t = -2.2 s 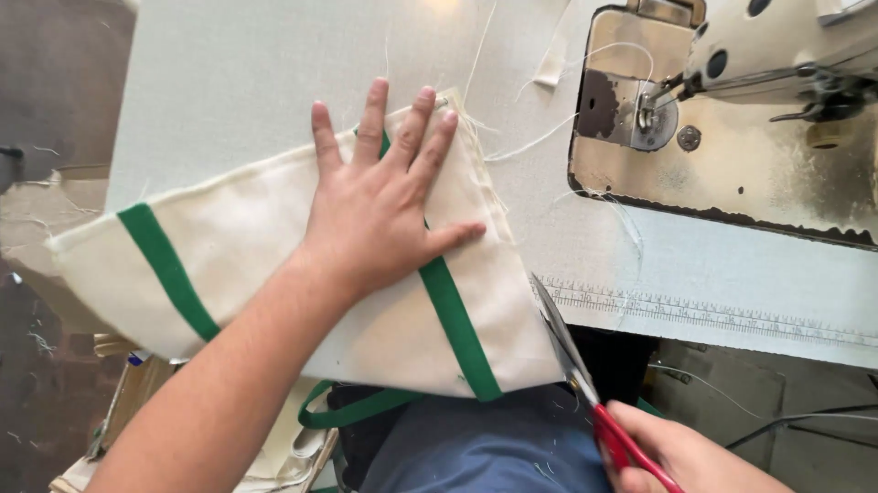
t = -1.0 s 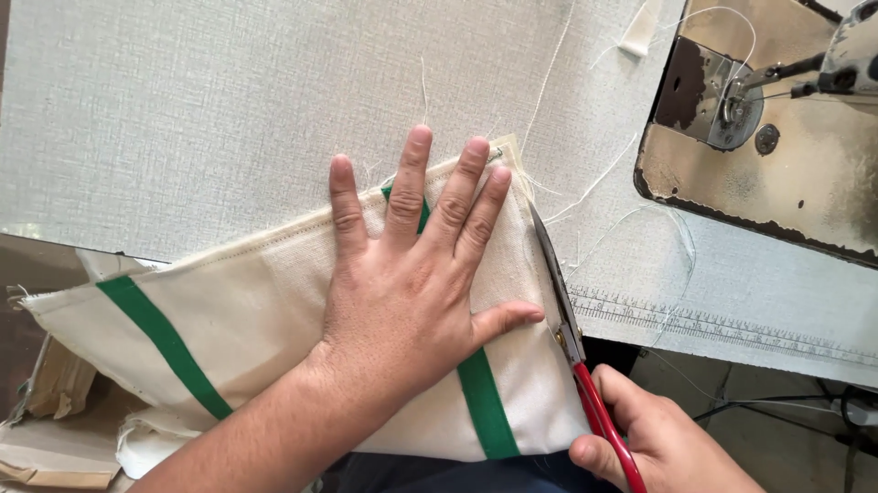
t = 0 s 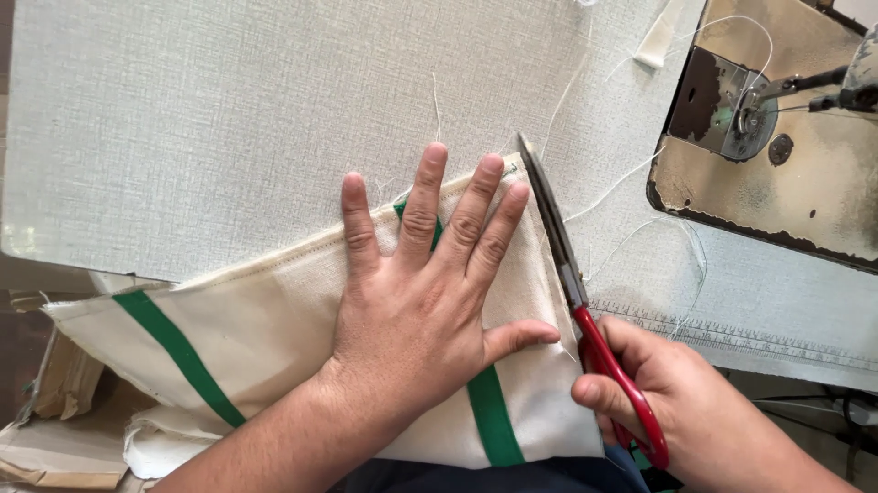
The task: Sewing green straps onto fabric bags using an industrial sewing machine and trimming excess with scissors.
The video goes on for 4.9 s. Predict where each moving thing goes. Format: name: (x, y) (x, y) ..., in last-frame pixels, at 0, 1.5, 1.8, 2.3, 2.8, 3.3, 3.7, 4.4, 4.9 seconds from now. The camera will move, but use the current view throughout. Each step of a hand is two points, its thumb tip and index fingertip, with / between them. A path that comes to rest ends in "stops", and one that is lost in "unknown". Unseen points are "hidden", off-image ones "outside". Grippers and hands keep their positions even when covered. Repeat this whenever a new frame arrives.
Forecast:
cream fabric bag with green straps: (350, 367) (398, 207) (430, 220) (506, 243) (541, 244) (508, 247) (518, 249) (593, 286) (542, 259)
red-handled scissors: (579, 307) outside stops
left hand: (566, 343)/(528, 182) (549, 51)/outside (592, 96)/(631, 5) (664, 257)/(705, 135) (692, 251)/(758, 155) (691, 244)/(750, 147) (695, 238)/(755, 141) (873, 323)/(806, 90) (623, 284)/(653, 198)
right hand: (571, 383)/(584, 386) (832, 214)/(837, 184) (744, 251)/(743, 201) (692, 267)/(714, 197) (698, 258)/(740, 167) (749, 183)/(747, 111) (793, 403)/(744, 393) (588, 436)/(612, 432) (682, 370)/(714, 320)

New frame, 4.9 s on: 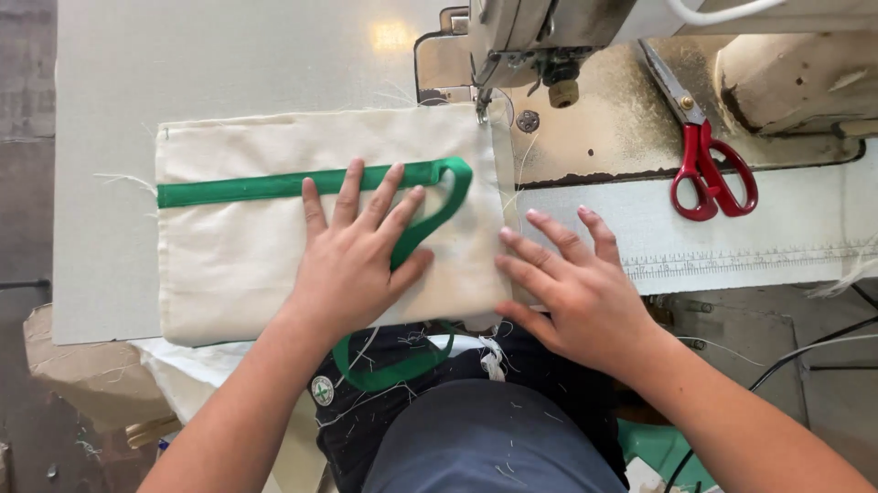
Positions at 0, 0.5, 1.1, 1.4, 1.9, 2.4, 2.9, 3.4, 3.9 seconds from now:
cream fabric bag with green straps: (336, 253) (334, 229) (329, 167) (327, 165) (332, 161) (326, 105) (326, 111) (327, 108) (324, 80)
left hand: (430, 256)/(422, 191) (441, 234)/(421, 155) (434, 156)/(410, 80) (471, 263)/(463, 195) (490, 263)/(478, 174) (490, 196)/(472, 109) (483, 218)/(485, 163) (476, 236)/(470, 162) (481, 213)/(468, 133)
right hand: (494, 305)/(500, 258) (491, 280)/(497, 227) (478, 214)/(482, 157) (524, 288)/(517, 274) (511, 322)/(499, 291) (505, 268)/(492, 229) (502, 292)/(497, 257) (520, 273)/(498, 223) (529, 225)/(489, 212)

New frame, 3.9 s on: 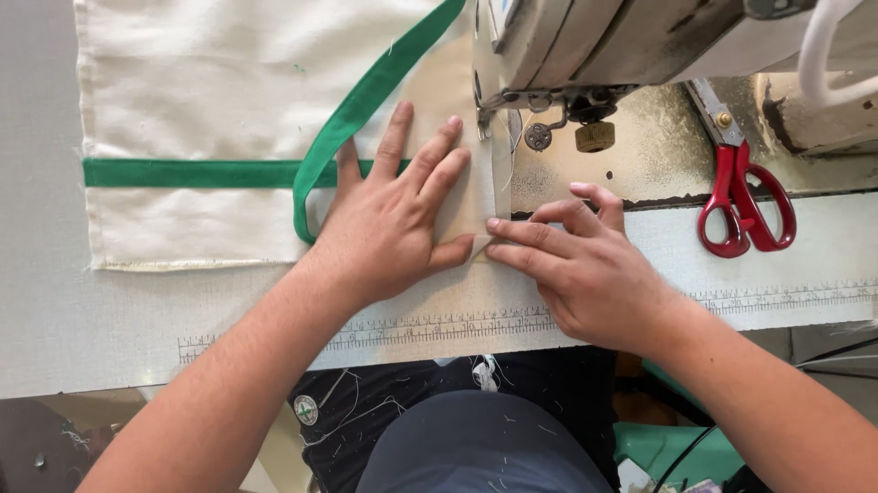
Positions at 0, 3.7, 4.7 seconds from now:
cream fabric bag with green straps: (288, 89) outside (152, 288)
red-handled scissors: (730, 145) (730, 145) (641, 380)
left hand: (477, 243)/(463, 149) (331, 3)/outside (415, 315)/(349, 227)
right hand: (533, 264)/(487, 248) (708, 231)/(694, 234) (664, 429)/(645, 438)

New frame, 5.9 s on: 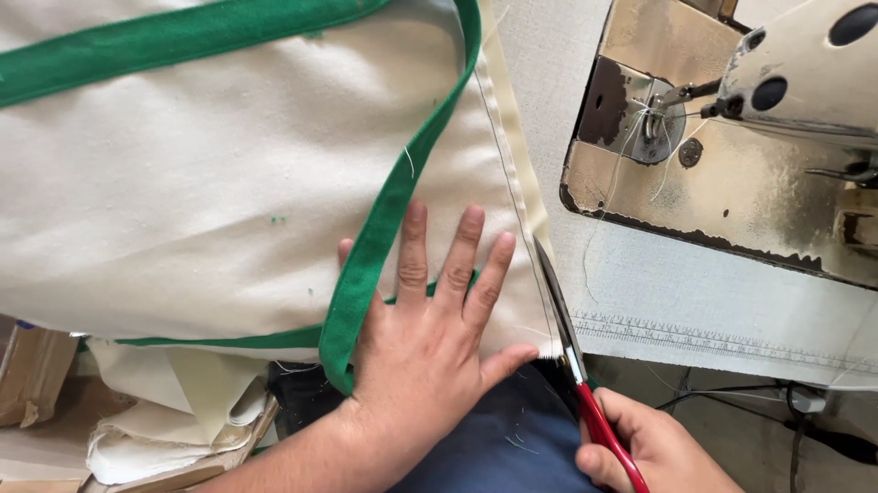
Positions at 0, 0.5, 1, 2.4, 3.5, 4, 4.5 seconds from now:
cream fabric bag with green straps: (274, 205) (271, 241) (264, 239) (260, 297) (260, 297) (202, 282) (268, 142)
red-handled scissors: (580, 383) (574, 371) (578, 390) (548, 372) (533, 313) (588, 263) (737, 287)
left hand: (538, 356)/(513, 233) (562, 334)/(548, 230) (484, 154)/outside (470, 280)/(443, 160) (479, 296)/(452, 200) (430, 339)/(441, 241) outside
right hand: (577, 453)/(585, 443) (571, 439)/(587, 438) (581, 463)/(577, 448) (543, 446)/(568, 434) (543, 390)/(553, 383) (611, 340)/(651, 315) (716, 341)/(735, 331)

